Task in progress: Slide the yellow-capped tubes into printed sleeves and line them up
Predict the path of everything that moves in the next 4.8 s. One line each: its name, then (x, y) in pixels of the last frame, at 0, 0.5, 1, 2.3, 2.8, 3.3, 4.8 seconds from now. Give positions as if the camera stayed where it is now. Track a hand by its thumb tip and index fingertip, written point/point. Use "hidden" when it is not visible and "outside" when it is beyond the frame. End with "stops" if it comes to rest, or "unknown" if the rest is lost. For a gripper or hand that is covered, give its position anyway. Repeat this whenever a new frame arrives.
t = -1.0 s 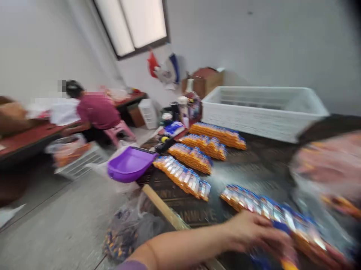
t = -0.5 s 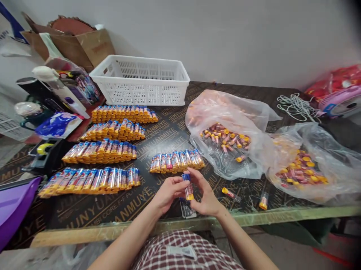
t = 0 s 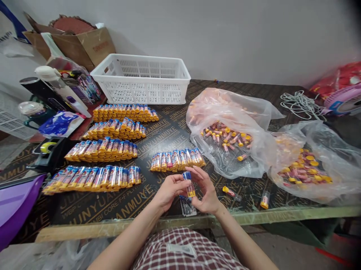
yellow-capped tube in printed sleeve: (189, 185) (190, 186) (161, 157) hidden hidden hidden hidden
yellow-capped tube: (231, 193) (231, 193) (231, 193) (225, 180) (207, 180) (197, 184) (193, 187)
blue printed sleeve: hidden hidden hidden (184, 196) (182, 183) (179, 173) (184, 173)
left hand: (191, 182)/(191, 183) (193, 182)/(193, 183) (177, 160)/(169, 156) (180, 193)/(179, 194) (184, 182)/(181, 182) (176, 167)/(175, 171) (190, 175)/(186, 169)
right hand: (194, 197)/(194, 169) (195, 197)/(196, 168) (204, 172)/(212, 153) (219, 180)/(217, 176) (209, 186)/(207, 180) (202, 196)/(198, 188) (198, 195)/(198, 180)

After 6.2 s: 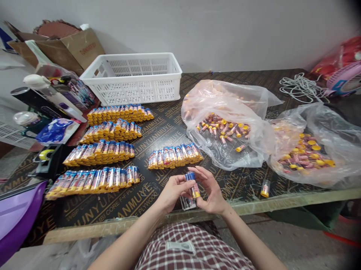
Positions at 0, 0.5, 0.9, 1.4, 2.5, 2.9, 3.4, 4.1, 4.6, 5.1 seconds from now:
yellow-capped tube: (193, 187) (157, 157) hidden hidden hidden hidden hidden hidden hidden hidden
blue printed sleeve: (192, 183) (156, 154) hidden hidden hidden hidden hidden hidden hidden hidden
yellow-capped tube: (241, 149) (241, 149) (241, 149) (241, 150) (207, 176) (194, 184) (194, 192) (195, 193) (153, 156) hidden
blue printed sleeve: hidden (181, 184) (181, 184) (180, 183) (185, 170) (183, 173) (193, 187) (193, 188) (153, 153) hidden
left hand: (197, 182)/(198, 184) (167, 153)/(160, 149) (168, 161)/(165, 163) (175, 181)/(172, 182) (180, 165)/(180, 170) (181, 167)/(182, 170) (196, 182)/(197, 185) (198, 185)/(199, 186) (160, 151)/(153, 150) unknown
right hand: (198, 197)/(197, 169) (202, 179)/(209, 156) (227, 154)/(228, 149) (239, 149)/(243, 145) (211, 188)/(209, 180) (202, 193)/(196, 183) (200, 199)/(197, 172) (200, 204)/(197, 175) (203, 137)/(198, 132) (190, 125)/(189, 122)

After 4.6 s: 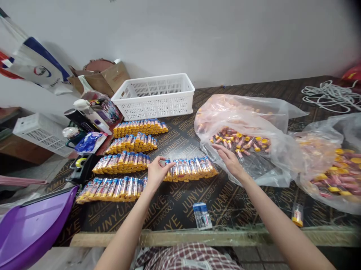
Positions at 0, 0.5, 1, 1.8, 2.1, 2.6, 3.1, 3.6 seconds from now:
stack of sleeved tubes: (190, 170) (190, 170) (190, 170) (189, 167) (184, 144) (187, 123) stops
large plastic bag of tubes: (244, 137) (237, 129) (246, 127) (256, 134) stops
right hand: (217, 151)/(212, 145) (203, 138)/(203, 135) (242, 146)/(238, 142) (207, 165)/(206, 156) (199, 135)/(196, 131) (201, 116)/(199, 113) (200, 115)/(199, 113) (204, 119)/(205, 113)

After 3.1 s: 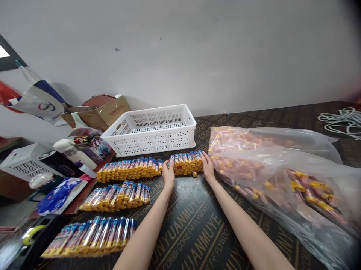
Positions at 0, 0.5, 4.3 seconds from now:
large plastic bag of tubes: (279, 176) (279, 176) (281, 191)
left hand: (171, 161)/(169, 160) (201, 188)/(201, 177) outside/(331, 252)
right hand: (204, 156)/(202, 152) (209, 163)/(210, 154) unknown

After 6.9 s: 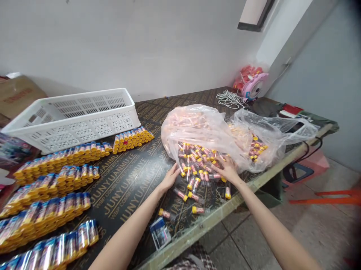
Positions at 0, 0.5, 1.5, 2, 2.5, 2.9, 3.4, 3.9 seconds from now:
yellow-capped tube: (166, 214) (166, 214) (172, 215) (161, 217) (154, 221) (143, 226) (151, 231) (154, 233)
blue printed sleeve: hidden hidden (156, 229) (139, 226) (137, 211) (133, 220) (149, 227) (152, 230)
left hand: (181, 170)/(181, 162) (150, 218)/(152, 213) (151, 231)/(150, 233) (135, 237)/(130, 225) (128, 209)/(128, 214) (127, 220)/(129, 220) (145, 227)/(151, 225) (147, 230)/(149, 230)
right hand: (213, 166)/(215, 159) (190, 180)/(191, 173) (169, 222)/(168, 216) (161, 232)/(163, 217) (158, 238)/(153, 226) (151, 244)/(142, 234) (159, 239)/(148, 209) (160, 244)/(148, 214)

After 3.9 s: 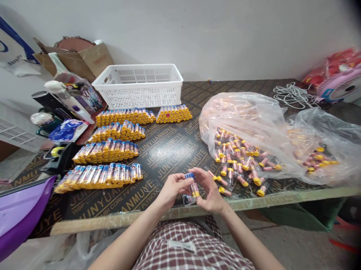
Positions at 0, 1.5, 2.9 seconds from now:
yellow-capped tube: (193, 187) (184, 167) hidden
blue printed sleeve: (192, 184) (183, 165) hidden
yellow-capped tube: (212, 175) (211, 174) (193, 174)
blue printed sleeve: hidden (186, 190) (180, 167)
left hand: (195, 180)/(191, 182) (185, 189)/(183, 189) (176, 164)/(176, 171)
right hand: (197, 197)/(195, 170) (211, 176)/(212, 175) (200, 183)/(198, 177)

